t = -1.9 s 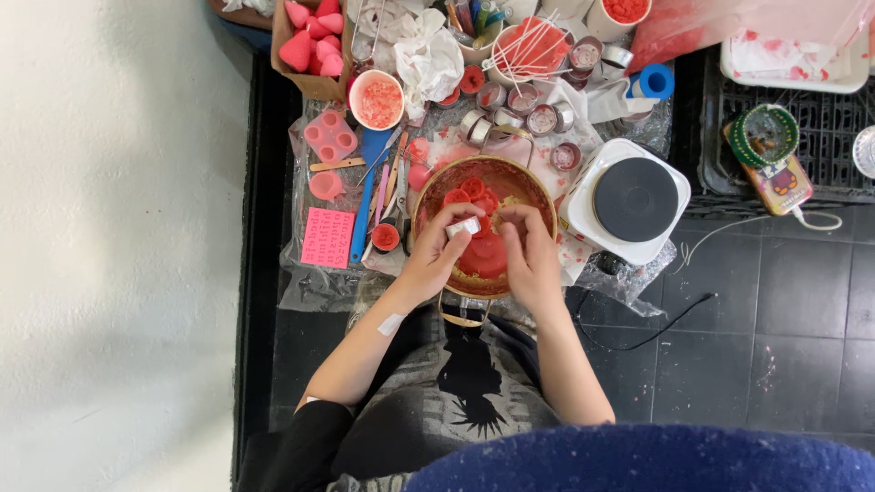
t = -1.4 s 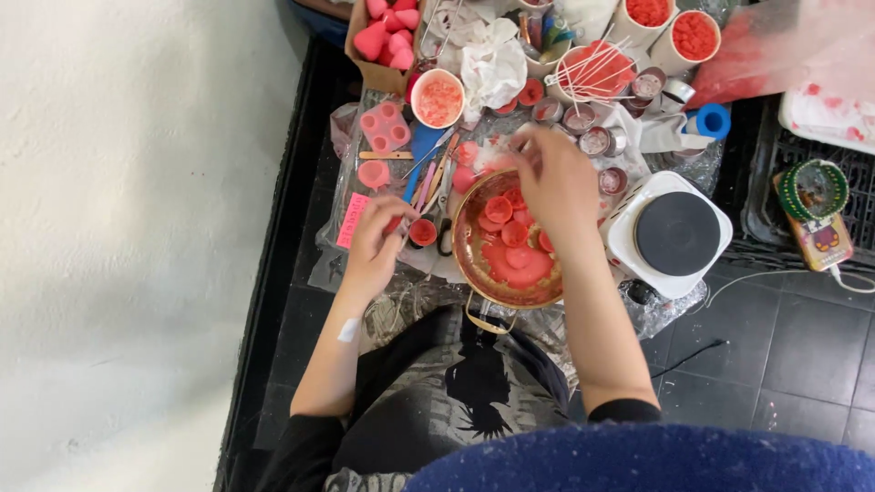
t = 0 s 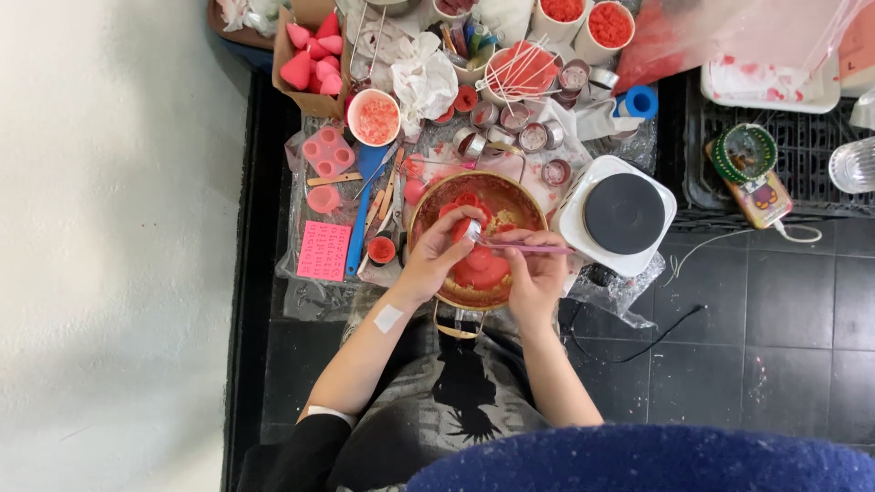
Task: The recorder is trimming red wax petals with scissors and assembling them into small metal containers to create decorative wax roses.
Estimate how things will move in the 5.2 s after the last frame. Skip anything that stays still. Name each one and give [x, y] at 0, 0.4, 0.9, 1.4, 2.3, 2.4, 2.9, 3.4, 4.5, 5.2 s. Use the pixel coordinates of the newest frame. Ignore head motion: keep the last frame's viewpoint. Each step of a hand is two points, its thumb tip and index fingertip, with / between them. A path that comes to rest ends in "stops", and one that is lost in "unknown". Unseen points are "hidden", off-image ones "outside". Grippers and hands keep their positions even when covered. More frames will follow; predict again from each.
small metal tin with red wax: [468, 230] [468, 228] [466, 231] [463, 237] [456, 231] [446, 228] [458, 232] [464, 239] [461, 243] [455, 237]
slim pink craft tool: [528, 247] [524, 262] [514, 264] [513, 264] [537, 258] [539, 250] [532, 267] [520, 265] [509, 263] [528, 263]
left hand: [470, 240]/[477, 213] [476, 247]/[475, 209] [475, 244]/[482, 218] [471, 241]/[476, 226] [463, 257]/[458, 197] [451, 256]/[455, 204] [468, 252]/[470, 204] [466, 256]/[476, 222] [468, 254]/[473, 226] [475, 240]/[472, 226]
right hand: [510, 246]/[528, 239] [501, 255]/[520, 256] [494, 258]/[508, 259] [493, 256]/[508, 260] [514, 247]/[524, 242] [528, 244]/[526, 232] [502, 257]/[520, 253] [487, 258]/[502, 257] [487, 255]/[503, 257] [498, 251]/[496, 250]

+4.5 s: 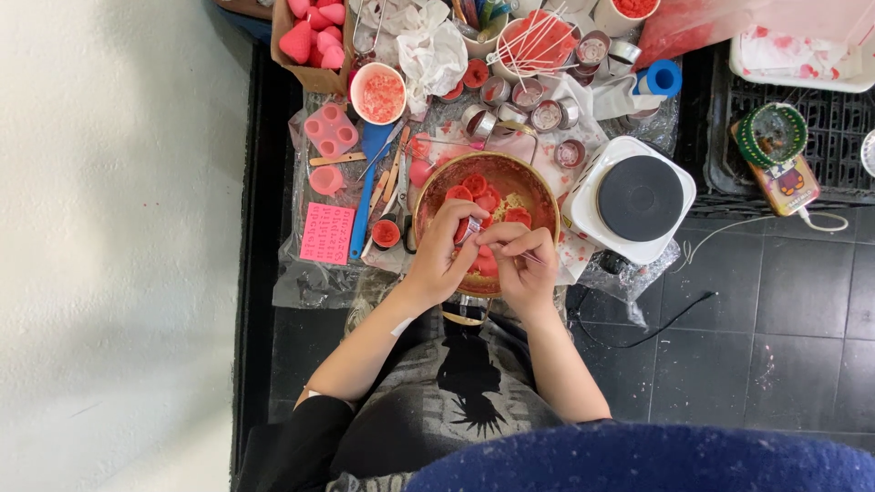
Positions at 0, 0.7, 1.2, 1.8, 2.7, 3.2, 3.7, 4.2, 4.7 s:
small metal tin with red wax: [468, 230] [461, 223] [457, 215] [466, 225] [497, 211] [507, 202] [504, 217] [487, 222] [474, 226]
slim pink craft tool: [517, 251] [537, 252] [544, 240] [507, 240] [507, 231] [526, 213] [533, 223] [513, 227] [496, 235]
crumpled white tissue: [432, 52] [432, 52] [432, 52] [432, 52] [432, 52] [432, 52] [471, 198] [459, 223] [460, 224]
left hand: [474, 242]/[480, 213] [482, 227]/[480, 213] [462, 225]/[471, 206] [446, 208]/[480, 212] [465, 236]/[463, 229] [440, 69]/[441, 61] [453, 211]/[456, 196] [459, 221]/[466, 201] [456, 198]/[482, 187]
right hand: [494, 243]/[511, 246] [506, 239]/[504, 238] [523, 242]/[518, 232] [483, 238]/[484, 215] [489, 230]/[502, 198] [507, 219]/[511, 181] [497, 234]/[517, 189] [477, 243]/[496, 201] [469, 248]/[481, 206]

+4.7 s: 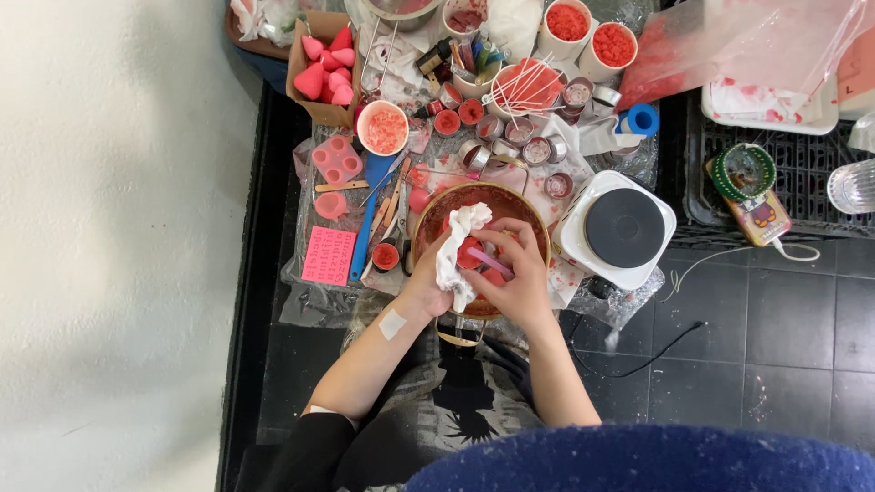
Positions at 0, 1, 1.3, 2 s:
small metal tin with red wax: [469, 253] [483, 241] [469, 243] [471, 251]
slim pink craft tool: [489, 261] [506, 251] [495, 256] [492, 264]
crumpled white tissue: [455, 251] [455, 275] stops
left hand: [451, 227]/[476, 217] [448, 247]/[469, 240] [458, 252]/[466, 239] [466, 260]/[471, 249]
right hand: [465, 274]/[476, 234] [488, 262]/[489, 232] [479, 263]/[477, 242] [480, 272]/[486, 261]

